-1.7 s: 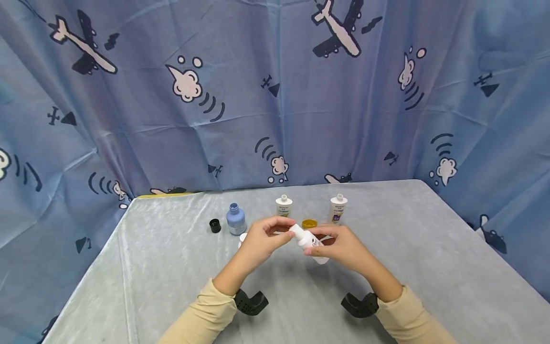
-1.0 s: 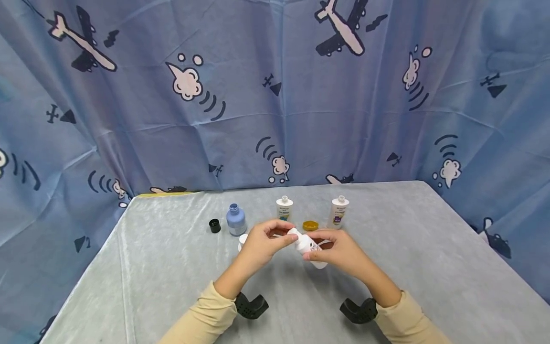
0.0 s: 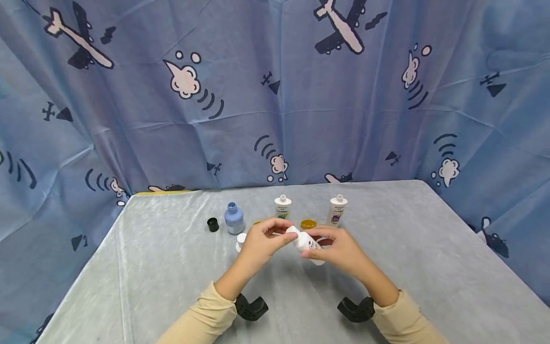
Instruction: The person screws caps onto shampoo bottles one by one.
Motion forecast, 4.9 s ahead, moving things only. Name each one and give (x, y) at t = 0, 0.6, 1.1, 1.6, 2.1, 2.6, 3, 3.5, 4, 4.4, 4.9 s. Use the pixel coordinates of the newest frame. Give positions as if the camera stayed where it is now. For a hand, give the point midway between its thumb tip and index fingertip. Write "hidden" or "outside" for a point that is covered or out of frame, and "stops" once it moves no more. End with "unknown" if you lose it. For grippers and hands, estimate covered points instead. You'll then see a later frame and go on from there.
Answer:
white screw cap: (292, 232) (295, 232) (295, 232) (295, 232) (297, 234) (294, 231) (296, 232) (296, 232) (295, 232) (297, 232) (312, 223)
left hand: (305, 231) (307, 231) (308, 231) (307, 232) (308, 231) (305, 231) (307, 232) (308, 231) (307, 233) (309, 232) (325, 223)
right hand: (311, 243) (312, 244) (313, 243) (312, 243) (314, 244) (311, 242) (312, 243) (313, 244) (312, 244) (314, 244) (322, 236)

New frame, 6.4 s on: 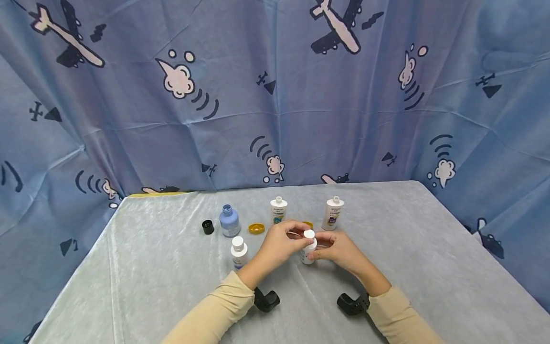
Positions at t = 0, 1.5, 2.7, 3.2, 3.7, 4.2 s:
left hand: (321, 235) (225, 199) (217, 210) (218, 216) (218, 218) (220, 221)
right hand: (314, 246) (307, 209) (243, 209) (242, 213) (239, 217) (239, 217)

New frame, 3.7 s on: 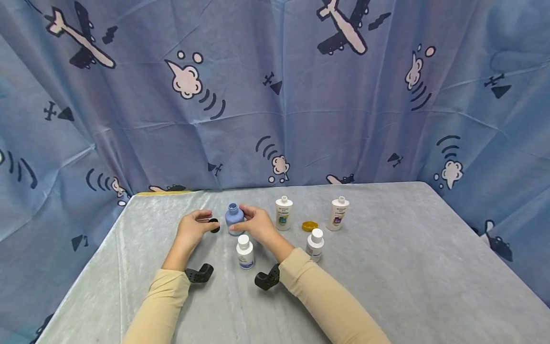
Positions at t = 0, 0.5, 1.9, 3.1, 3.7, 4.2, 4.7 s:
round blue bottle: (235, 220) (235, 220) (235, 220) (271, 216) (283, 228) (286, 238) (287, 243)
black screw cap: (214, 226) (214, 226) (214, 213) (236, 207) (250, 214) (256, 218) (259, 220)
left hand: (224, 217) (226, 220) (226, 211) (247, 206) (262, 212) (266, 218) (270, 219)
right hand: (244, 216) (245, 216) (244, 217) (279, 213) (291, 224) (292, 234) (293, 238)

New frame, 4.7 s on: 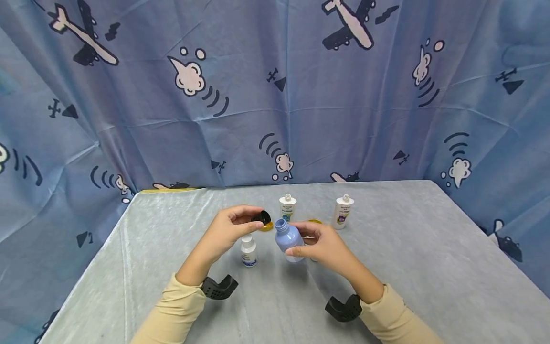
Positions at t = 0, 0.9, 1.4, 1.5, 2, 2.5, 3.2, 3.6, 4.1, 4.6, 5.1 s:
black screw cap: (262, 219) (264, 222) (267, 226) (267, 226) (270, 231) (272, 233) (273, 232) stops
left hand: (274, 218) (274, 221) (278, 222) (278, 224) (281, 228) (286, 231) (283, 228) stops

